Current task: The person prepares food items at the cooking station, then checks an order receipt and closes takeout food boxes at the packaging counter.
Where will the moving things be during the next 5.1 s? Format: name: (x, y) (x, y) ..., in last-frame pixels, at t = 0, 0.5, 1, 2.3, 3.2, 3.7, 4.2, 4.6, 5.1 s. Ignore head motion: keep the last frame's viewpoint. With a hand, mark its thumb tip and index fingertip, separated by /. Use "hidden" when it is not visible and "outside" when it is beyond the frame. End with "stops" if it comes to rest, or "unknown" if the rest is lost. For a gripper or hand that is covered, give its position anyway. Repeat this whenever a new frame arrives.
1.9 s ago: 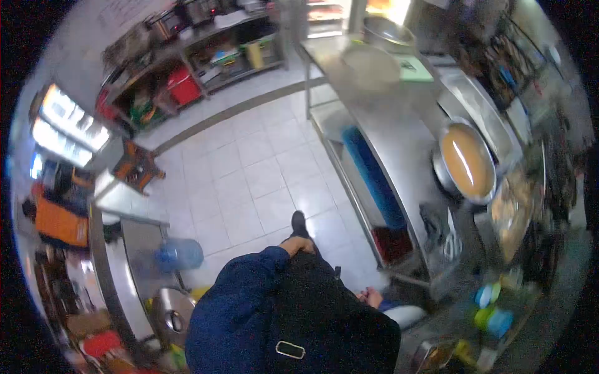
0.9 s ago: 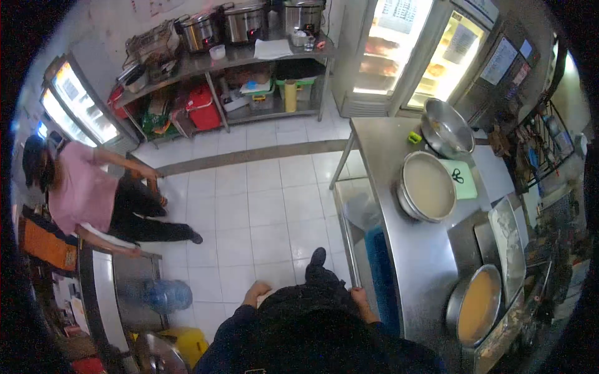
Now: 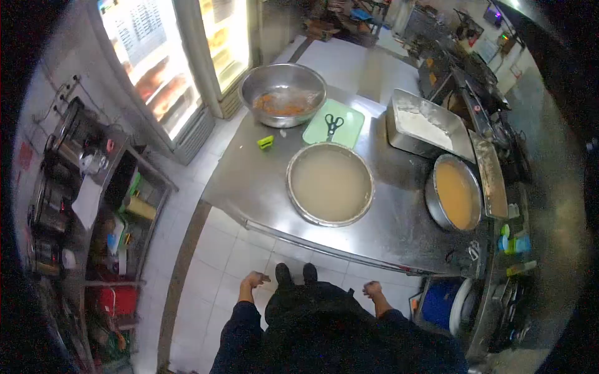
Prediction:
left hand: (268, 280)/(270, 280) (304, 261)/(304, 263) (306, 269)/(305, 270) (397, 361)/(394, 360) outside outside outside (419, 370)/(418, 369) (420, 367)/(419, 366)
right hand: (364, 284)/(364, 288) (347, 303)/(344, 304) (293, 347)/(289, 347) outside outside/(500, 372) outside outside stops

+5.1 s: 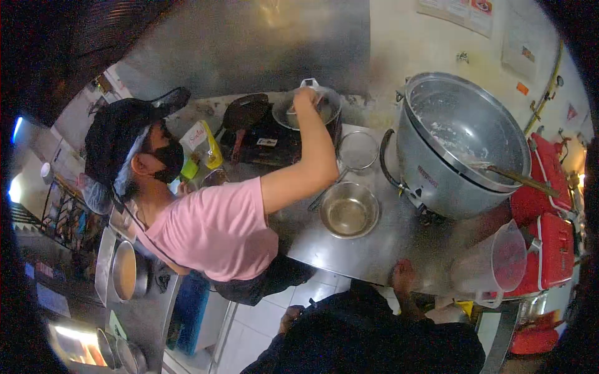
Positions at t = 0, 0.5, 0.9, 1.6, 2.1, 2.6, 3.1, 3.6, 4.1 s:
right hand: (399, 264)/(401, 262) (400, 263)/(401, 264) (398, 262)/(399, 262) (396, 263)/(398, 262) (397, 263)/(399, 262) (396, 264)/(398, 263) (400, 266)/(401, 264) (397, 262)/(398, 263) (387, 212)/(387, 210)

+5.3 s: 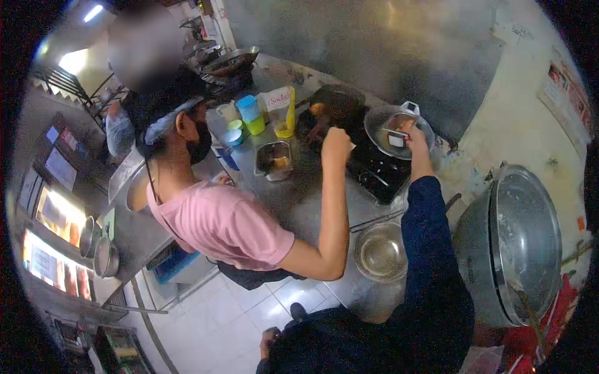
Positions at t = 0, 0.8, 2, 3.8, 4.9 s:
small rectangular steel food pan: (400, 129) (406, 123) (373, 135) (414, 123) (401, 130)
right hand: (409, 121)/(407, 125) (415, 126)/(414, 128) (390, 147)/(391, 150) (422, 125)/(422, 128) (422, 132)/(423, 132)

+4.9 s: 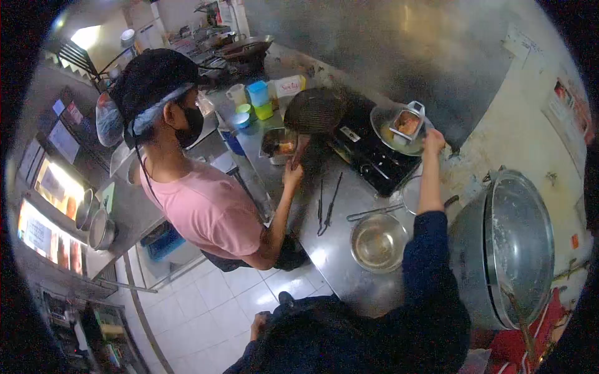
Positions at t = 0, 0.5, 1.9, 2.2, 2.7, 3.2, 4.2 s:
right hand: (427, 129)/(427, 130) (384, 233)/(382, 229) (306, 267)/(307, 272) (310, 278)/(312, 284) (312, 275)/(314, 283) stops

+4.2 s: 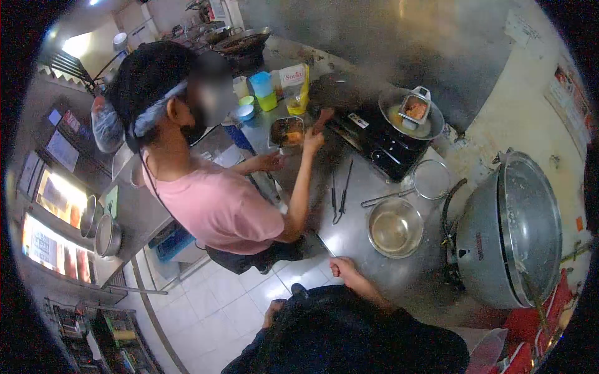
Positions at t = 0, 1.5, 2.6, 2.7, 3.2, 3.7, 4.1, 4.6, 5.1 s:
left hand: (289, 307)/(288, 306) (286, 308)/(288, 302) (279, 309)/(280, 301) (275, 310)/(280, 303) (274, 300)/(276, 297) (286, 274)/(290, 274) (292, 269)/(291, 270) (293, 326)/(291, 324) outside
right hand: (330, 259)/(332, 266) (347, 222)/(349, 224) (318, 267)/(318, 273) (314, 267)/(313, 273) (318, 279)/(317, 276) (331, 292)/(331, 288) (297, 349)/(300, 350) (224, 370)/(227, 370) outside

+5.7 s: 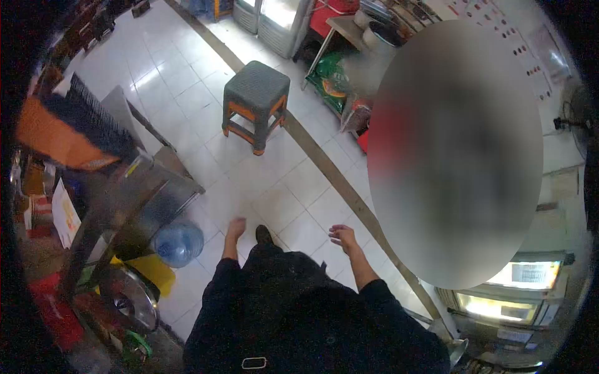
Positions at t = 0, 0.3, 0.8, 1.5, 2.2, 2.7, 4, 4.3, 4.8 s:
gray and orange plastic stool: (256, 103) (256, 103) (256, 112) (269, 70) hidden hidden hidden hidden hidden
left hand: (245, 222)/(246, 221) (255, 130)/(248, 129) (252, 77)/(244, 79) (164, 101)/(166, 102) (70, 82)/(71, 85) (58, 89)/(59, 90) unknown
right hand: (336, 232)/(333, 227) (305, 141)/(305, 142) (290, 86)/(282, 89) (236, 65)/(236, 70) (106, 39)/(108, 41) (100, 58)/(100, 58) unknown

